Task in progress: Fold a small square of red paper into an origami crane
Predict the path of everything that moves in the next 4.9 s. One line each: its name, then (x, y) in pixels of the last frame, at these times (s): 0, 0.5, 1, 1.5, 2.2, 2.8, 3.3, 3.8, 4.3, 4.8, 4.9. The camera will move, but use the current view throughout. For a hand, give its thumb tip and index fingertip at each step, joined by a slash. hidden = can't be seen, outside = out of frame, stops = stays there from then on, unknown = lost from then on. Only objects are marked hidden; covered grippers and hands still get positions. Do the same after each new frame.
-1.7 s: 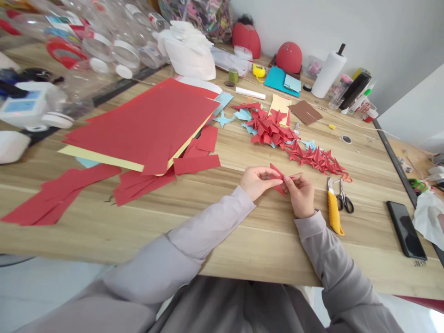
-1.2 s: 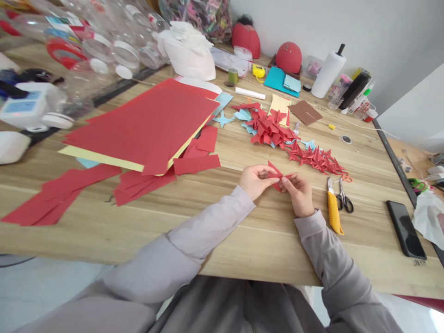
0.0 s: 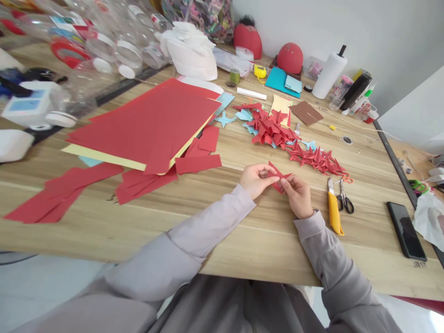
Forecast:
left hand: (282, 179)/(275, 174) (281, 173)/(275, 174) (281, 179)/(274, 175) (281, 179)/(273, 175) (281, 181)/(274, 175) (281, 181)/(273, 175) (281, 181)/(274, 176) (282, 183)/(278, 178) (284, 185)/(279, 180) (272, 176)/(278, 173) (273, 178)/(280, 172)
right hand: (282, 179)/(282, 187) (283, 178)/(284, 187) (282, 179)/(283, 187) (281, 179)/(283, 187) (281, 180)/(281, 187) (280, 180)/(280, 187) (280, 181)/(280, 187) (282, 181)/(280, 186) (291, 175)/(283, 187) (282, 181)/(290, 166) (283, 180)/(286, 171)

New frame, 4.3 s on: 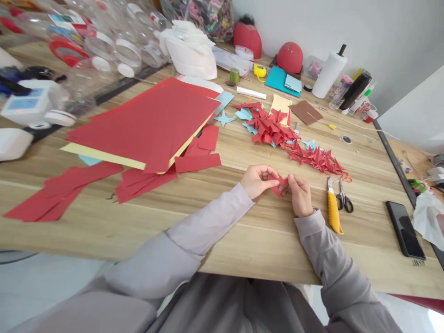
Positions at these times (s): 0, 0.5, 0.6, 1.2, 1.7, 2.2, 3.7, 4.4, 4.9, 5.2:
folded red origami paper: (280, 186) (277, 179) (277, 179) (283, 175) (282, 171) (278, 168) (289, 183) (291, 182) (288, 182) (286, 183)
left hand: (283, 184)/(279, 179) (271, 175)/(278, 172) (273, 177)/(279, 172) (279, 175)/(280, 173) (275, 173)/(280, 169) (276, 170)/(270, 168) (281, 181)/(287, 184) (284, 185)/(288, 186) (284, 179)/(281, 180) (285, 180)/(277, 180)
right hand: (290, 174)/(283, 186) (282, 180)/(290, 165) (282, 179)/(285, 170) (285, 176)/(284, 179) (283, 180)/(292, 169) (289, 177)/(293, 173) (286, 178)/(284, 183) (286, 178)/(284, 179) (284, 180)/(283, 184) (283, 181)/(282, 184)

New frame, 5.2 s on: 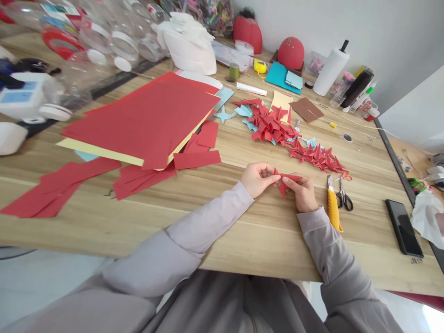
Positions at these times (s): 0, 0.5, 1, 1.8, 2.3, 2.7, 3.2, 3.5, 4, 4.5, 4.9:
left hand: (286, 178)/(277, 178) (284, 178)/(278, 178) (283, 177)/(277, 177) (283, 175)/(276, 174) (284, 175)/(276, 174) (287, 180)/(277, 174) (285, 181)/(277, 175) (285, 180)/(277, 171) (286, 178)/(279, 176) (282, 172)/(281, 177) (278, 163)/(279, 177)

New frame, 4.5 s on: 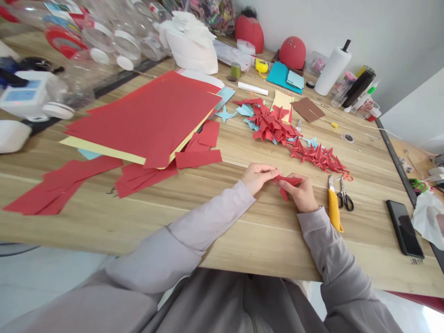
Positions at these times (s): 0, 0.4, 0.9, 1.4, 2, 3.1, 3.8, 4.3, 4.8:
folded red origami paper: (287, 181) (285, 181) (286, 181) (285, 181) (285, 169) (279, 173) stops
left hand: (283, 172)/(281, 177) (279, 162)/(280, 176) (286, 177)/(280, 178) (284, 174)/(278, 174) (280, 168)/(275, 168) (281, 178)/(282, 161) (282, 175)/(281, 156) (286, 175)/(280, 169) (285, 177)/(281, 173)
right hand: (279, 182)/(283, 186) (279, 181)/(281, 187) (280, 180)/(280, 184) (285, 176)/(282, 184) (302, 166)/(290, 170) (282, 177)/(286, 173) (286, 174)/(286, 170) (284, 176)/(286, 174) (287, 175)/(286, 167)

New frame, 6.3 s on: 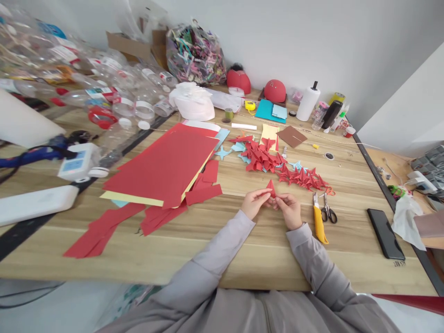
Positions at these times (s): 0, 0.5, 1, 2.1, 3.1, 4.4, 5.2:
folded red origami paper: (271, 190) (269, 192) (267, 193) (267, 199) (268, 199) (273, 197) (273, 198)
right hand: (276, 199)/(275, 197) (275, 205)/(269, 203) (271, 208)/(263, 206) (273, 201)/(268, 203) (269, 206)/(268, 201) (275, 201)/(277, 197) (274, 201)/(274, 202)

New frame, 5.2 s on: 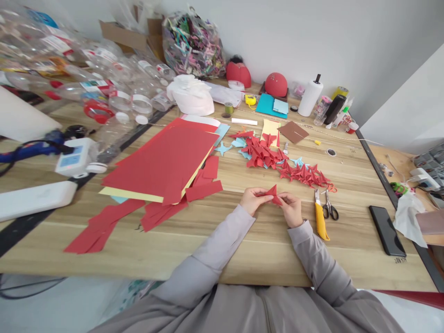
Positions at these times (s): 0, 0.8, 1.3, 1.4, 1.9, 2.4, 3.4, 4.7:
left hand: (275, 197)/(273, 193) (277, 198)/(274, 192) (277, 198)/(275, 194) (277, 198)/(274, 194) (278, 199)/(275, 195) (277, 200)/(274, 194) (276, 197)/(273, 192) (268, 189)/(270, 179)
right hand: (276, 198)/(276, 198) (278, 196)/(277, 199) (276, 196)/(275, 200) (278, 194)/(275, 200) (276, 196)/(275, 201) (275, 197)/(276, 200) (271, 201)/(274, 199) (279, 194)/(281, 190)

